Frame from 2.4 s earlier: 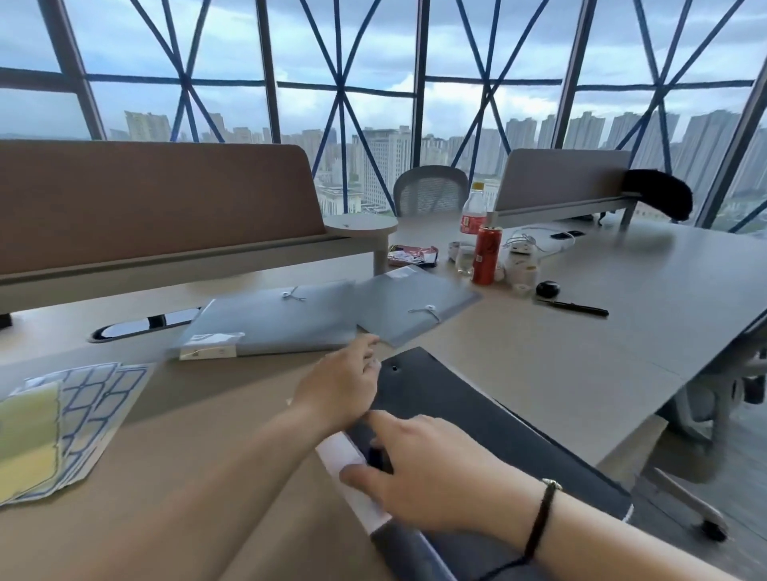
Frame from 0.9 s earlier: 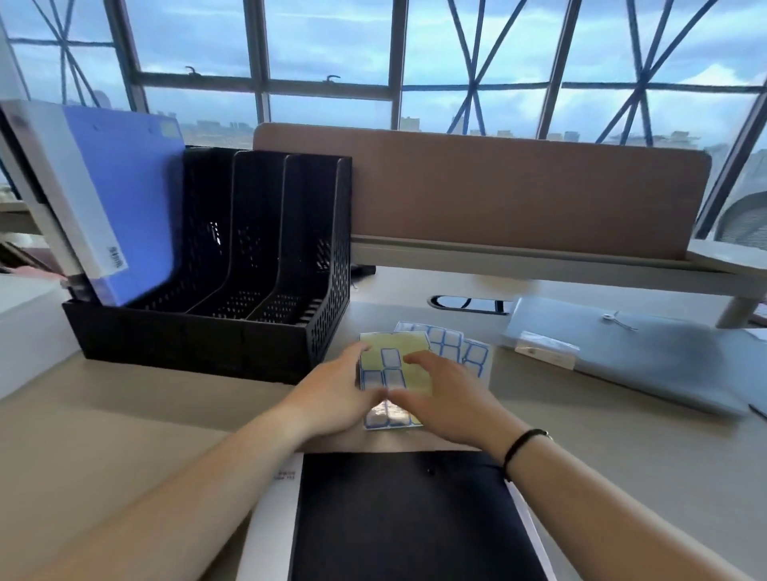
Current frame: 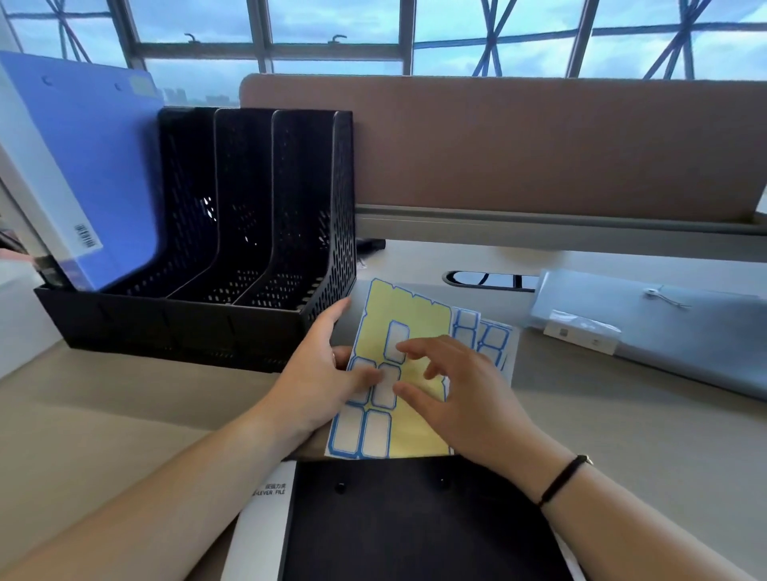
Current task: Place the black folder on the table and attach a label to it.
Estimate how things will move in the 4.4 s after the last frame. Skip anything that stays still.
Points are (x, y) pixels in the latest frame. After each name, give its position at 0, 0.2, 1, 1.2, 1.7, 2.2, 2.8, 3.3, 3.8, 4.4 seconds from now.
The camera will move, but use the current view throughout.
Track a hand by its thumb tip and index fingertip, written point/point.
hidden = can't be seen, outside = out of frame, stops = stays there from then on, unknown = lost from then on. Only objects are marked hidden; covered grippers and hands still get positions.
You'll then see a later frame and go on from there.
black folder: (401, 537) (401, 537) (401, 537) (401, 537) (401, 537) (401, 537) (401, 537) (401, 537) (401, 537) outside
yellow label sheet: (395, 371) (392, 372) (391, 364) (391, 369) (415, 385) stops
blue-bordered white label: (385, 387) (390, 384) (405, 363) (426, 344) (494, 459) (493, 477) (495, 480) (494, 480) (495, 479) (495, 486)
blue-bordered white label: (361, 379) (365, 375) (356, 366) (358, 364) (366, 376) (375, 389) stops
left hand: (383, 375)/(350, 297) (387, 373)/(358, 295) (358, 349)/(340, 294) (362, 348)/(349, 293) (433, 391)/(431, 339) (452, 455)/(464, 424) (448, 470)/(480, 471) (443, 476)/(480, 484) (455, 483)/(480, 485) (498, 487)/(416, 490)
right hand: (393, 384)/(393, 345) (390, 389)/(381, 354) (421, 350)/(426, 352) (438, 331)/(448, 337) (498, 445)/(515, 447) (494, 474)/(512, 453) (490, 479)/(507, 450) (489, 481)/(504, 448) (490, 478)/(499, 458) (486, 443)/(491, 460)

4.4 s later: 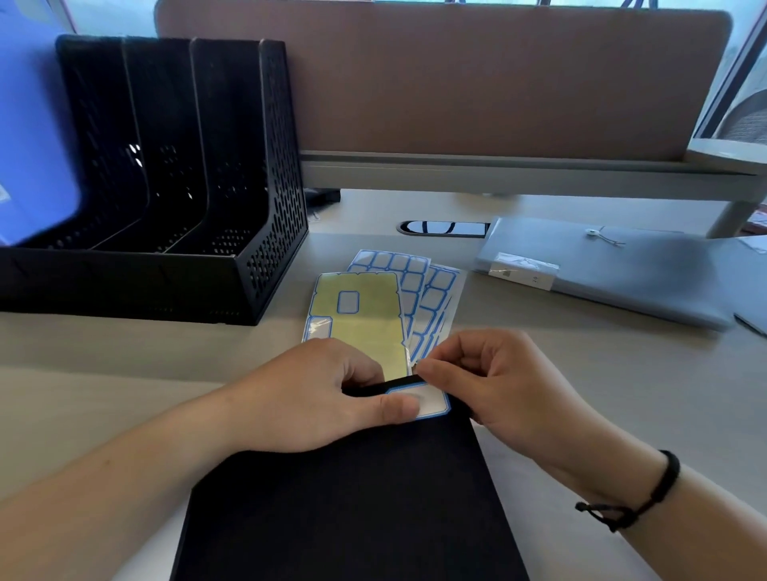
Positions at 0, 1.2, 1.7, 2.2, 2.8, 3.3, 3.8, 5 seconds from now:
left hand: (421, 401)/(349, 412) (411, 365)/(337, 398) (422, 422)/(385, 410) (398, 367)/(344, 394) (432, 419)/(367, 416) (406, 367)/(345, 396) (408, 399)/(372, 421) (406, 368)/(343, 393)
right hand: (414, 366)/(419, 380) (398, 404)/(409, 387) (407, 382)/(411, 385) (417, 374)/(411, 386) (438, 375)/(418, 392) (407, 385)/(416, 389) (399, 426)/(418, 399) (404, 417)/(417, 391)

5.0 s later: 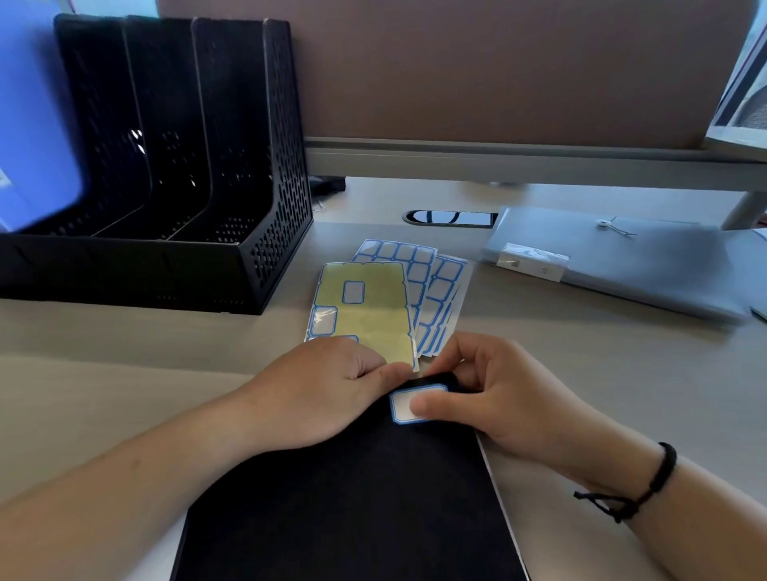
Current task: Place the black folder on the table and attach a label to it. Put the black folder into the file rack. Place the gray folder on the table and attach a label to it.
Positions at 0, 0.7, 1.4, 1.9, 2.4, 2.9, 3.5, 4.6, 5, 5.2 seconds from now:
black folder: (336, 503) (336, 510) (369, 512) (347, 491) (196, 372) outside outside (77, 96) stops
blue-bordered white label: (419, 404) (412, 391) (407, 315) (431, 260) (331, 175) outside outside outside stops
left hand: (413, 359)/(348, 384) (388, 349)/(366, 359) (218, 452)/(188, 385) (136, 449)/(141, 358) outside outside outside (249, 246)/(234, 158) (396, 305)/(408, 235) (451, 300)/(466, 246)
right hand: (412, 408)/(423, 382) (427, 393)/(409, 349) (441, 339)/(426, 305) (507, 280)/(493, 276) (299, 194)/(281, 169) outside outside (337, 247)/(324, 195) (478, 293)/(493, 243) (539, 278)/(564, 247)

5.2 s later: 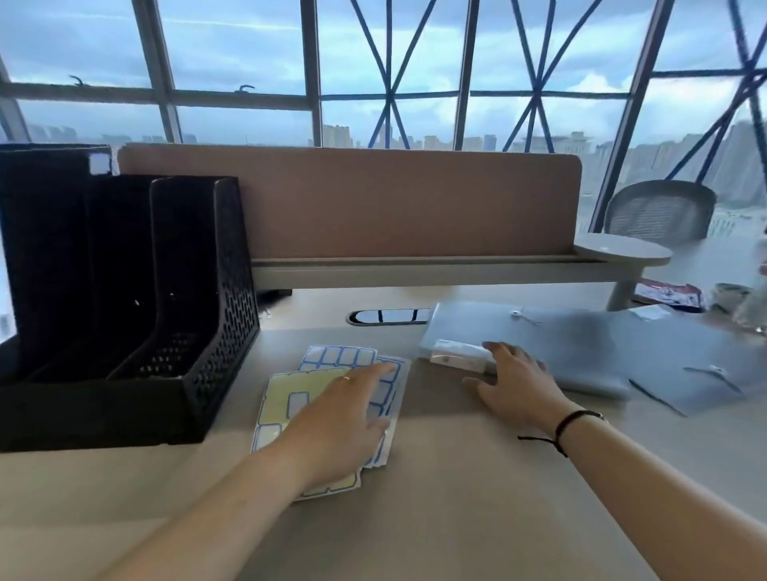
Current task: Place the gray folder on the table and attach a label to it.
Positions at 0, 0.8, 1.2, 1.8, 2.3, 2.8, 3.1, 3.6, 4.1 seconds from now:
yellow label sheet: (300, 425) (300, 425) (300, 425) (300, 425) (308, 434) (299, 436) (299, 439) (311, 448) (302, 436)
gray string-tie folder: (527, 344) (597, 525) outside outside outside stops
blue-bordered white label: (267, 436) (267, 436) (267, 436) (267, 436) (268, 442) (271, 434) (274, 442) (287, 445) (295, 443)
left hand: (386, 409)/(396, 357) (549, 466)/(533, 418) outside/(568, 535) outside/(308, 551) (299, 466)/(283, 413) (282, 446)/(256, 375) (270, 440)/(257, 372) (273, 445)/(278, 382) (288, 441)/(280, 391)
right hand: (465, 375)/(483, 343) (573, 482)/(563, 455) (550, 579)/(532, 490) outside/(340, 568) (337, 454)/(349, 412) (282, 454)/(293, 398) (280, 449)/(287, 396) (291, 437)/(283, 418) (298, 428)/(296, 429)

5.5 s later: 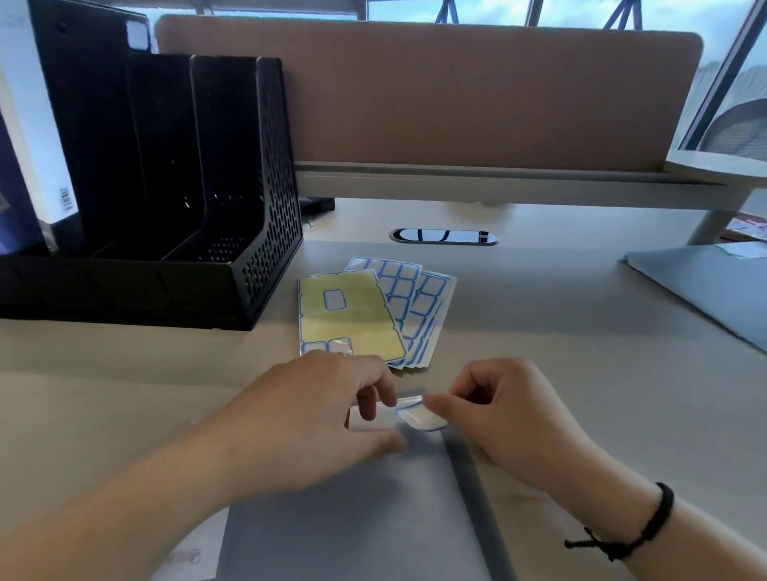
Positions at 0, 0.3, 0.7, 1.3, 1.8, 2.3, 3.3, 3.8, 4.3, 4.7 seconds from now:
left hand: (412, 445)/(396, 403) (413, 455)/(412, 403) (408, 457)/(418, 417) (404, 458)/(415, 433) (400, 467)/(417, 431) (401, 463)/(413, 437) (411, 457)/(404, 443) (399, 431)/(401, 417) (414, 444)/(401, 444) (406, 441)/(389, 434)
right hand: (424, 395)/(452, 416) (422, 394)/(443, 415) (422, 396)/(444, 412) (439, 405)/(471, 397) (457, 461)/(413, 413) (464, 462)/(418, 414) (452, 447)/(424, 416) (450, 444)/(440, 432) (450, 459)/(428, 424) (449, 469)/(416, 424)

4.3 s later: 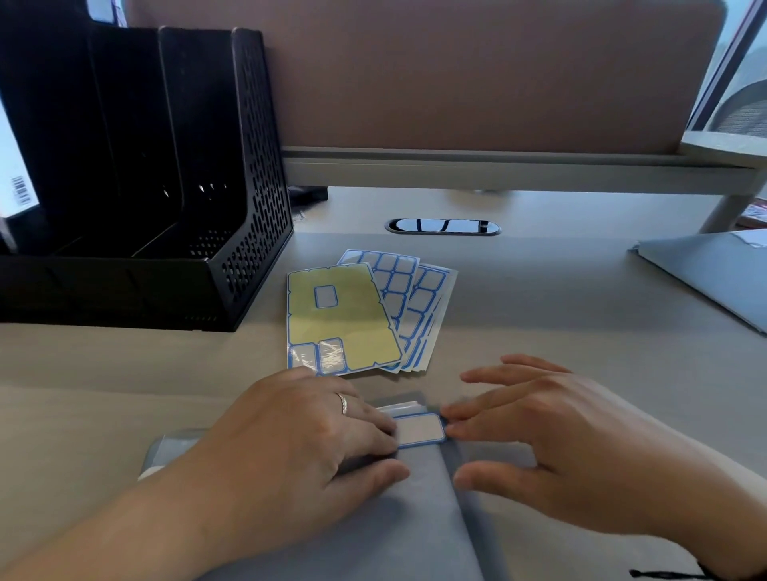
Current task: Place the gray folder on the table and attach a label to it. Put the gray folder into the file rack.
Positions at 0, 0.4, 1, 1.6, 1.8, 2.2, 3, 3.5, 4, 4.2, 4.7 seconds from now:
gray string-tie folder: (336, 529) (336, 529) (336, 529) (336, 529) (336, 529) outside (82, 522) outside outside outside outside
blue-bordered white label: (418, 430) (418, 430) (418, 430) (418, 430) (418, 430) (400, 442) (297, 384) outside outside outside outside
left hand: (410, 464)/(397, 460) (401, 459)/(383, 449) (399, 455)/(371, 445) (415, 491)/(386, 415) (369, 479)/(358, 396) (189, 543)/(162, 420) outside unknown
right hand: (451, 482)/(426, 437) (450, 494)/(413, 438) (454, 464)/(428, 429) (471, 495)/(433, 452) (447, 473)/(436, 440) outside/(298, 542) outside/(14, 532) outside outside outside outside

